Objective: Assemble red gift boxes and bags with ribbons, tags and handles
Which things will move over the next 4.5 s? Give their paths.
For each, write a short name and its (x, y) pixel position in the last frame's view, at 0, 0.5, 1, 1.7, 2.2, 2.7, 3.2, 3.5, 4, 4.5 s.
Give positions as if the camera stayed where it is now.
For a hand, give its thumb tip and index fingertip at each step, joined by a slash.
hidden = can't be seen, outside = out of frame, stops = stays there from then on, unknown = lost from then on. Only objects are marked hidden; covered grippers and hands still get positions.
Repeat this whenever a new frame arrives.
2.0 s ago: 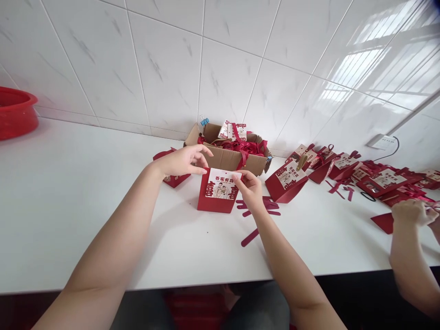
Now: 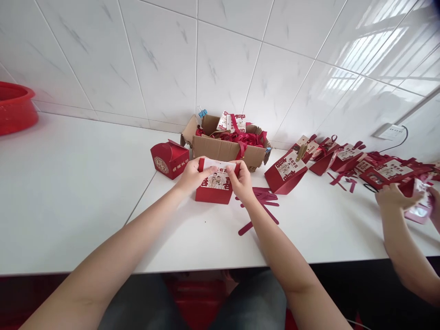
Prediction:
red gift bag: (215, 183) (203, 187) (206, 189) (220, 201) (223, 204) (228, 202) (230, 201) (231, 199) (230, 194) (229, 192)
white printed tag card: (217, 175) (204, 178) (207, 180) (221, 191) (224, 197) (228, 197) (230, 195) (231, 193) (230, 187) (230, 184)
dark red handle strap: hidden (242, 174) (240, 177) (231, 188) (232, 193) (235, 191) (237, 192) (238, 190) (238, 187) (247, 184)
left hand: (219, 169)/(213, 168) (205, 172)/(198, 171) (207, 173)/(200, 173) (223, 184)/(214, 184) (234, 181)/(230, 183) (235, 183)/(229, 186) (237, 179)/(232, 189) (237, 175)/(233, 181) (228, 177)/(223, 177) (227, 176)/(221, 173)
right hand: (230, 166)/(230, 166) (247, 182)/(243, 180) (244, 180)/(242, 183) (233, 187)/(232, 188) (235, 187)/(231, 190) (239, 186)/(230, 191) (242, 187)/(231, 191) (242, 186)/(233, 190) (239, 184)/(237, 186) (253, 189)/(253, 188)

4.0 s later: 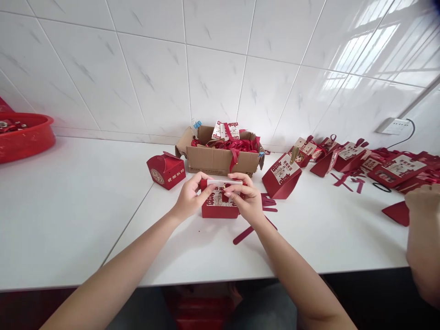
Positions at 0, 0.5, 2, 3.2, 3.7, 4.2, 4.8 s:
red gift bag: (221, 202) (220, 199) (217, 204) (221, 209) (214, 212) (213, 212) (214, 208)
white printed tag card: (219, 194) (220, 191) (217, 198) (221, 199) (216, 209) (216, 211) (218, 207)
dark red handle strap: (226, 194) (233, 190) (228, 200) (219, 200) (199, 192) (209, 195) (215, 189)
left hand: (217, 185)/(213, 184) (216, 184)/(211, 181) (212, 194)/(214, 191) (223, 204)/(212, 181) (203, 197)/(200, 195) (215, 188)/(214, 188) (224, 190)/(226, 191)
right hand: (227, 191)/(225, 193) (239, 195)/(238, 195) (227, 190)/(234, 183) (225, 194)/(232, 199) (221, 204)/(229, 209) (222, 209)/(229, 211) (224, 203)/(231, 207)

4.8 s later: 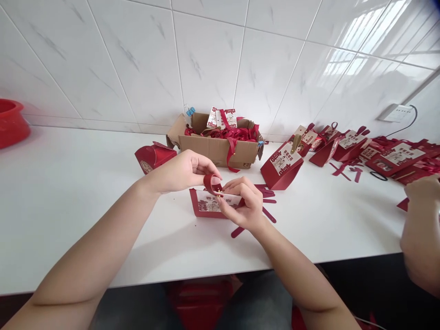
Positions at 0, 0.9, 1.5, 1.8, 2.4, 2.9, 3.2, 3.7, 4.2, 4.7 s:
red gift bag: (210, 204) (209, 206) (208, 206) (214, 203) (211, 197) (210, 197) (209, 198) (209, 197) (206, 196) (210, 192)
white printed tag card: (214, 203) (213, 204) (212, 204) (218, 201) (211, 192) (210, 193) (207, 197) (212, 194) (209, 193) (209, 188)
dark red handle strap: (210, 183) (210, 188) (211, 192) (212, 188) (197, 206) (196, 208) (196, 206) (197, 204) (200, 203) (213, 199)
left hand: (220, 183)/(222, 185) (218, 189)/(221, 184) (210, 192)/(222, 189) (214, 196)/(221, 189) (201, 204)/(196, 198) (200, 205)/(199, 198) (202, 212)/(212, 197) (208, 209)/(214, 205) (210, 207)/(212, 190) (209, 197)/(206, 179)
right hand: (220, 198)/(228, 202) (220, 200)/(227, 203) (219, 199)/(225, 203) (221, 195)/(226, 198) (209, 210)/(207, 200) (209, 211)/(207, 206) (210, 211)/(205, 208) (211, 209)/(206, 207) (213, 206)/(210, 199) (224, 194)/(214, 197)

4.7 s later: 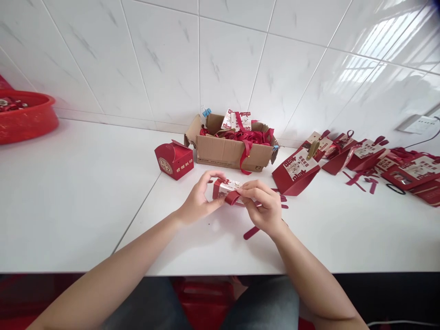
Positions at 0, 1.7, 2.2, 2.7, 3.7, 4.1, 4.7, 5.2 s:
red gift bag: (230, 192) (215, 182) (216, 181) (218, 179) (295, 175) (297, 162) (303, 159) (303, 156)
white printed tag card: (228, 187) (210, 160) (210, 161) (210, 161) (298, 166) (300, 154) (304, 151) (303, 151)
dark red handle strap: (232, 198) (206, 137) (204, 140) (202, 142) (302, 150) (307, 141) (314, 140) hidden
red gift bag with gold handle: (296, 171) (296, 171) (296, 171) (296, 171) (296, 171) (320, 154) (325, 157) (322, 160)
left hand: (227, 196)/(225, 178) (205, 170)/(216, 173) unknown
right hand: (244, 194)/(235, 196) (246, 184)/(232, 187) (238, 185)/(231, 197) (248, 184)/(232, 180) (286, 187)/(304, 184) (289, 171)/(308, 170) (304, 162)/(321, 161) (247, 128)/(246, 122)

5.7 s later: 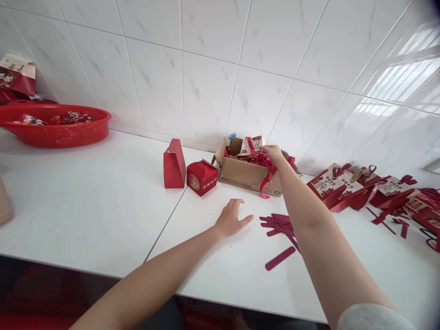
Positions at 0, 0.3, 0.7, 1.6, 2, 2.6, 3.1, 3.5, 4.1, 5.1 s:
red gift bag: (175, 165) (175, 165) (175, 165) (176, 167) (255, 215) (267, 226) (265, 228) (251, 213) (247, 221) (248, 224)
white printed tag card: (272, 136) (279, 128) (311, 190) (292, 218) (303, 212) (303, 212) (303, 212) (303, 212) (262, 196) (297, 182)
left hand: (252, 216)/(245, 205) (250, 214)/(245, 204) (220, 182)/(213, 172) (165, 145)/(150, 131) (245, 197)/(244, 190) (260, 211)/(258, 203) (260, 210)/(256, 209) (248, 192)/(242, 194) (239, 199)/(233, 204) (239, 204)/(232, 207)

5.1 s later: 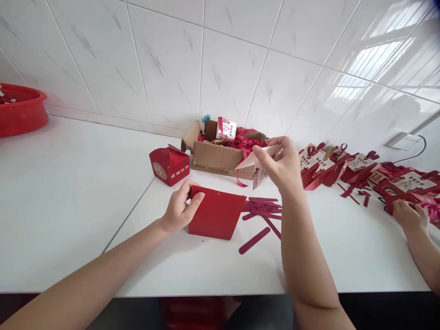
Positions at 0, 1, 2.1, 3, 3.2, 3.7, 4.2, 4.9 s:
red gift bag: (216, 214) (210, 207) (213, 206) (214, 205) stops
white printed tag card: (258, 161) (213, 198) (216, 197) (217, 198) (217, 198) (217, 198) (218, 198) (221, 194)
left hand: (203, 193)/(197, 197) (197, 189)/(197, 177) (206, 189)/(199, 182) (208, 190)/(202, 181) (208, 189)/(202, 180) (207, 189)/(203, 181) (209, 189)/(202, 181) (212, 181)/(205, 174)
right hand: (254, 147)/(266, 147) (222, 181)/(218, 183) (226, 182)/(216, 183) (226, 183)/(221, 185) (227, 183)/(222, 185) (228, 184)/(221, 185) (228, 184)/(221, 185) (216, 177)/(217, 182)

